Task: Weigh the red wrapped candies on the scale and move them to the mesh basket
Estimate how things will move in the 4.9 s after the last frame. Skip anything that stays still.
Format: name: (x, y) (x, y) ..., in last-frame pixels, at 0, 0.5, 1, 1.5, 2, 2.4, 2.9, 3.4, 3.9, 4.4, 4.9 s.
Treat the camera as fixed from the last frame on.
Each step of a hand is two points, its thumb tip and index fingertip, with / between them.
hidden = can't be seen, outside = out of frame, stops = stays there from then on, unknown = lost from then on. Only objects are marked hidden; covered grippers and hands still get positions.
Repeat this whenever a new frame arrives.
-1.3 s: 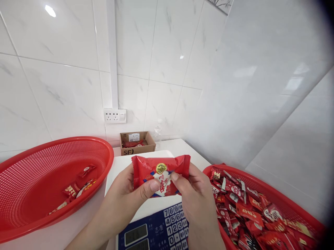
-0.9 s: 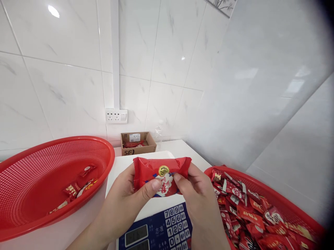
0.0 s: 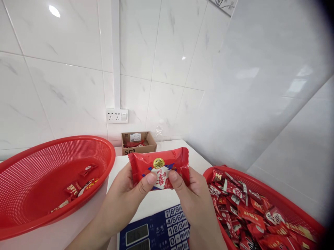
large red snack packet with white and blue print: (159, 169) (161, 168) (163, 169) (160, 167) (159, 169) (164, 175) (156, 180) (157, 187) (157, 185) (148, 172) (158, 168)
left hand: (159, 167)/(160, 159) (160, 171)/(168, 166) (168, 182)/(173, 166) (164, 175)/(171, 171) (156, 170)/(160, 157) (166, 183)/(170, 167) (153, 169)/(147, 183) (160, 175)/(158, 169) (169, 184)/(163, 172) (154, 167)/(151, 166) (165, 174)/(165, 173)
right hand: (168, 166)/(160, 172) (176, 171)/(159, 168) (165, 174)/(159, 175) (165, 196)/(150, 173) (159, 182)/(148, 168) (171, 175)/(156, 166) (179, 181)/(151, 170) (159, 179)/(161, 191) (163, 171)/(159, 186) (149, 184)/(148, 187) (158, 175)/(146, 175)

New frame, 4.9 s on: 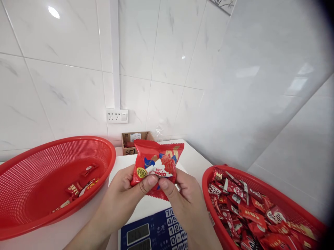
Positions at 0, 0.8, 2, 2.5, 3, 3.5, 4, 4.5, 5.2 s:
large red snack packet with white and blue print: (158, 167) (158, 168) (158, 167) (157, 167) (159, 165) (157, 166) (156, 166) (160, 160) (158, 163)
left hand: (164, 174)/(164, 173) (155, 169)/(164, 175) (149, 169)/(153, 166) (150, 166)/(152, 169) (148, 166)/(147, 169) (148, 164)/(147, 169) (148, 165)/(152, 166) (146, 161)/(151, 156) (144, 161)/(145, 163)
right hand: (157, 174)/(146, 174) (157, 176)/(146, 172) (154, 178)/(148, 179) (154, 180)/(150, 184) (160, 174)/(150, 176) (159, 174)/(150, 174) (157, 176)/(148, 176) (162, 170)/(152, 166) (158, 172)/(149, 169)

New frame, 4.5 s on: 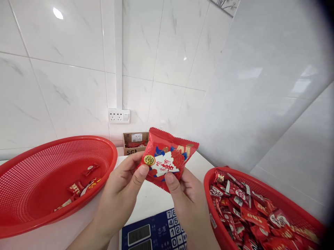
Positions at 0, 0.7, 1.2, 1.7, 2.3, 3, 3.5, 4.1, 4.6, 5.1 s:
large red snack packet with white and blue print: (166, 159) (164, 161) (167, 158) (161, 160) (165, 163) (159, 166) (160, 167) (156, 167) stops
left hand: (150, 161)/(154, 155) (147, 160)/(148, 162) (150, 164)/(158, 167) (156, 166)/(165, 168) (168, 177)/(173, 181) (148, 154)/(134, 137) (138, 158)/(119, 129) (135, 151)/(122, 128) (147, 164)/(133, 134) (146, 166)/(137, 137)
right hand: (165, 170)/(154, 165) (161, 172)/(151, 169) (158, 174)/(152, 181) (164, 175)/(164, 193) (177, 161)/(174, 178) (175, 158)/(176, 151) (152, 180)/(147, 173) (235, 223)/(224, 208) (229, 243)/(225, 230) outside/(223, 237)

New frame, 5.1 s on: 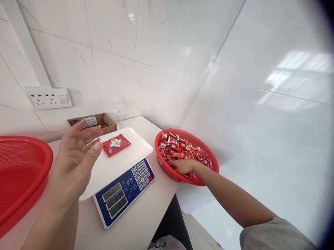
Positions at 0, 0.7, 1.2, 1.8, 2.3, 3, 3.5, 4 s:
small orange-red wrapped candy: hidden hidden hidden hidden (149, 145) (125, 149) (122, 157) (119, 164)
small red candy with white label: hidden hidden hidden hidden (149, 164) (122, 163) hidden hidden
small red and black wrapped candy: hidden hidden hidden (200, 136) (170, 138) (146, 143) (147, 147) (149, 150)
small red candy with green logo: hidden hidden hidden hidden (159, 149) (136, 151) (139, 156) (142, 160)
left hand: (102, 143)/(85, 121) (110, 145)/(95, 121) (113, 145)/(101, 123) (119, 148)/(112, 129) (136, 149)/(139, 141) (128, 145)/(127, 147) (111, 148)/(120, 142) (114, 166)/(119, 161)
right hand: (169, 172)/(166, 168) (171, 160)/(170, 156) (181, 145)/(181, 144) (189, 134)/(192, 136) (158, 139)/(162, 137) (136, 142)/(139, 143) (139, 145)/(138, 149) (143, 147)/(145, 152)

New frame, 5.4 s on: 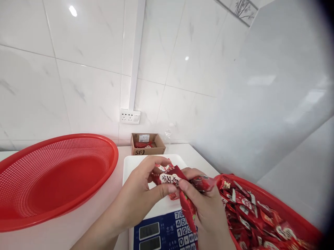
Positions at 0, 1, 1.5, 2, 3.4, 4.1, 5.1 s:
small red candy with white label: (170, 178) (156, 191) hidden hidden (164, 208) stops
small red and black wrapped candy: (202, 183) (238, 182) (258, 193) (247, 187) (196, 175) (164, 193) (160, 187)
small red candy with green logo: (188, 210) (213, 195) (229, 210) (225, 204) (158, 183) (148, 189) hidden
left hand: (173, 185)/(170, 169) (155, 186)/(154, 185) (176, 198)/(172, 189) unknown
right hand: (179, 179)/(183, 185) (211, 171)/(209, 176) (226, 180)/(223, 186) (223, 179)/(218, 184) (181, 173)/(178, 187) (164, 196)/(168, 209) (177, 191)/(167, 182)

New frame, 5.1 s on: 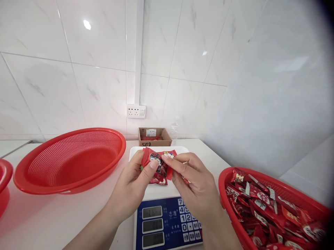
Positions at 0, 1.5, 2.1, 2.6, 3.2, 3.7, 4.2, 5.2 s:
small red candy with white label: (159, 181) (159, 181) (159, 181) (159, 181) (159, 181) (164, 185) (114, 164) hidden
small red and black wrapped candy: (157, 164) (160, 160) (164, 174) (166, 183) (167, 172) (169, 180) (169, 180) hidden
small red candy with green logo: hidden (197, 179) (192, 204) (202, 217) (203, 196) (204, 184) (210, 189) (225, 199)
left hand: (157, 157)/(158, 166) (157, 157)/(159, 155) (158, 158)/(154, 174) (158, 163)/(153, 182) (162, 184)/(167, 183) (155, 184)/(162, 187) (117, 163)/(116, 164) (190, 192)/(190, 172)
right hand: (174, 169)/(160, 155) (185, 150)/(183, 157) (169, 170)/(179, 186) (173, 178)/(186, 196) (173, 168)/(181, 181) (193, 149)/(190, 160) (199, 152)/(194, 163) (217, 155)/(209, 168)

